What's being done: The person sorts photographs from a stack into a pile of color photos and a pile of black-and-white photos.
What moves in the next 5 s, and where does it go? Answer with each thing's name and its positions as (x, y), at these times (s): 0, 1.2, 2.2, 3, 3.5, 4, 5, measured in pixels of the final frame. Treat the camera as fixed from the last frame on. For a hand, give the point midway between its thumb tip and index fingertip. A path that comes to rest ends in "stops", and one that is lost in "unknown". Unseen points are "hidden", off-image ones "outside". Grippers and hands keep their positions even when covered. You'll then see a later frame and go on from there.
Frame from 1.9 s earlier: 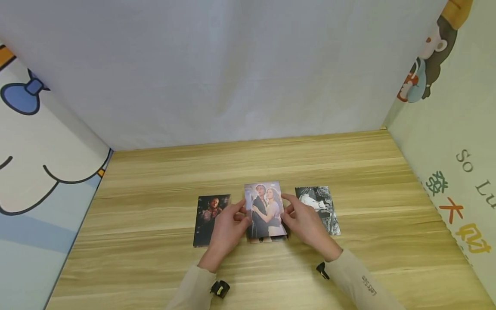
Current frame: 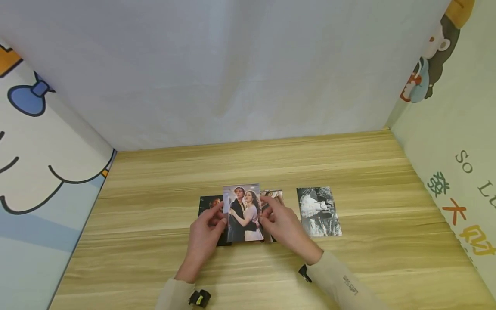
color photo of an embracing couple: (243, 213) (219, 214) (214, 219) stops
left hand: (223, 209) (201, 207) (196, 210) (198, 211) (198, 212) (198, 212) (203, 203)
right hand: (257, 205) (234, 203) (229, 206) (228, 210) (228, 213) (229, 213) (239, 204)

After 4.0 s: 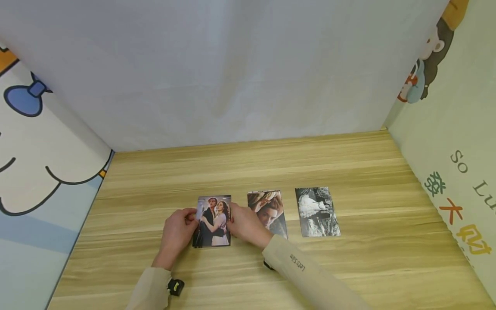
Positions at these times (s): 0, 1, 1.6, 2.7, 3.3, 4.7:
left hand: (196, 212) (201, 203) (220, 205) (243, 209) stops
right hand: (228, 213) (238, 204) (261, 201) (279, 204) (277, 206) (276, 200)

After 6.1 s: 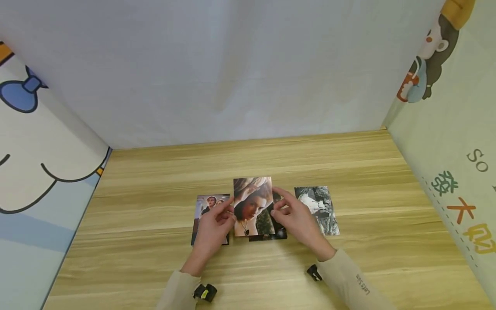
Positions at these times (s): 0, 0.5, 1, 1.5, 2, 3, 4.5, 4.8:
color close-up photo of a blond man: (253, 207) (243, 207) (235, 208) (228, 212) (222, 214) (213, 215) (210, 217) (210, 218)
left hand: (232, 204) (223, 203) (215, 203) (208, 206) (202, 207) (196, 208) stops
right hand: (268, 197) (258, 198) (251, 197) (245, 201) (238, 202) (230, 201) (227, 203) (227, 204)

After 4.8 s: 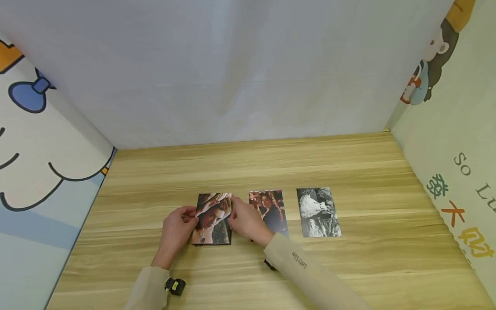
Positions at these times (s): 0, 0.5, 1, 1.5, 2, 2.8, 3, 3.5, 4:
left hand: (197, 210) (197, 211) (197, 212) (197, 211) (199, 203) (218, 204) (225, 205) (243, 206) (249, 209)
right hand: (229, 204) (230, 205) (230, 206) (229, 205) (232, 204) (254, 202) (263, 202) (275, 203) (277, 207)

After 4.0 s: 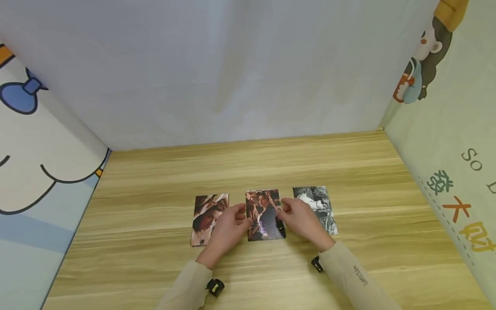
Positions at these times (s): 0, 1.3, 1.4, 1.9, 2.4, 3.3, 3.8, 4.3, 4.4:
color photo of a woman in dark clothing: (265, 214) (264, 212) (264, 211) (263, 211) (255, 210) (230, 214) (216, 218) (209, 220) (210, 220)
left hand: (246, 208) (242, 202) (242, 201) (241, 200) (233, 198) (210, 202) (198, 205) (192, 209) (192, 209)
right hand: (273, 206) (275, 200) (274, 199) (274, 199) (268, 199) (246, 200) (233, 204) (227, 206) (227, 206)

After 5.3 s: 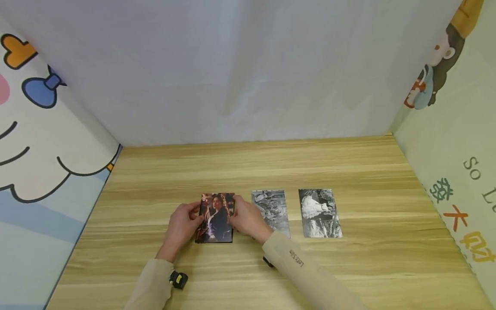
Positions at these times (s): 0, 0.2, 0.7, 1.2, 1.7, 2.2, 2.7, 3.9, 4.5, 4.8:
gray-toned black-and-white photo: (270, 214) (270, 214) (270, 214) (270, 214) (270, 214) (270, 215) (273, 215) (272, 212) (292, 208) (308, 211)
left hand: (200, 207) (201, 208) (199, 204) (223, 202) (249, 211) (252, 209) (255, 208) (249, 198) (269, 194) (284, 198)
right hand: (231, 204) (230, 205) (231, 203) (256, 194) (277, 197) (279, 200) (282, 199) (280, 193) (301, 190) (315, 194)

